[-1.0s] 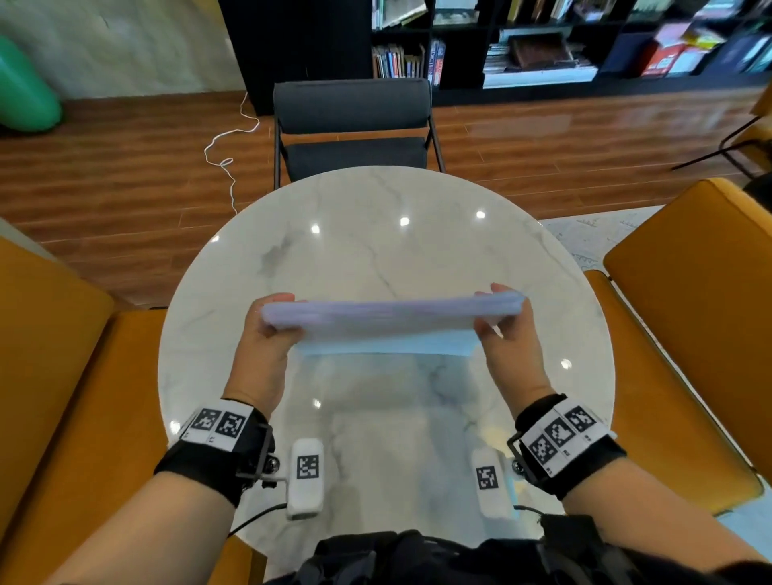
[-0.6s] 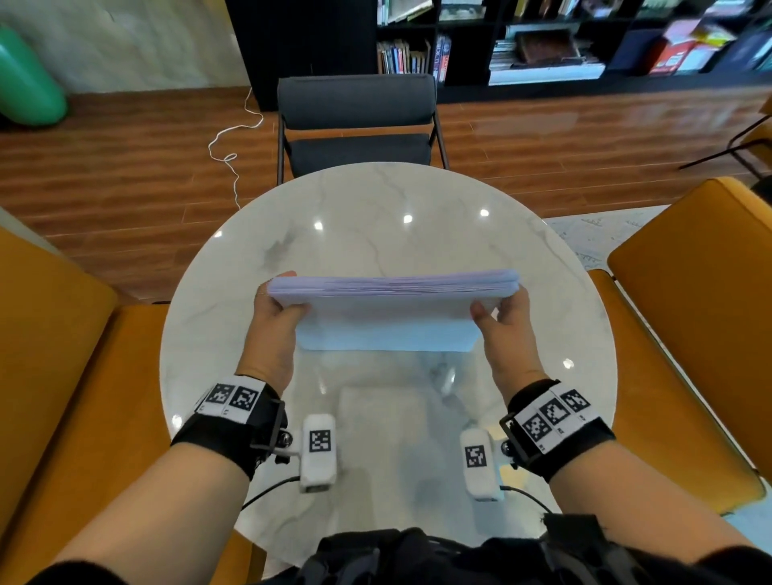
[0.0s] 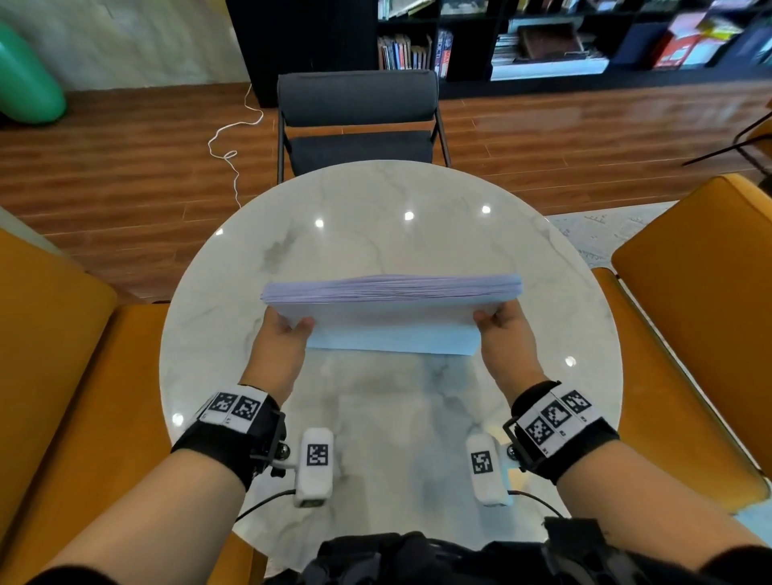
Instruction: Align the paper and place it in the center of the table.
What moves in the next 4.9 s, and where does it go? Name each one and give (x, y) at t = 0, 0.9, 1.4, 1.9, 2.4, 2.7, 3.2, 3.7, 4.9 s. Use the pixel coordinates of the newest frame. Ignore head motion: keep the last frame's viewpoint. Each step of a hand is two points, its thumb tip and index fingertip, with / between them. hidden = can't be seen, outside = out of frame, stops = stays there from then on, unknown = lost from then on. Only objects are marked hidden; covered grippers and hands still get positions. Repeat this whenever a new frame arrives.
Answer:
stack of white paper: (392, 316) (390, 283) (394, 296) (390, 275) (391, 283) (392, 284) (390, 288) (390, 298) (392, 297)
left hand: (311, 319)/(305, 293) (331, 265)/(328, 250) (337, 298)/(326, 275) (320, 280)/(312, 254) (320, 316)/(320, 289) (323, 328)/(317, 301) (333, 346)/(329, 321) (339, 347)/(321, 329) (390, 362)/(376, 323)
right hand: (482, 316)/(477, 293) (454, 279)/(453, 254) (445, 294)/(459, 263) (445, 283)/(452, 250) (449, 306)/(450, 277) (450, 322)/(448, 293) (452, 337)/(456, 315) (445, 331)/(452, 312) (405, 355)/(417, 313)

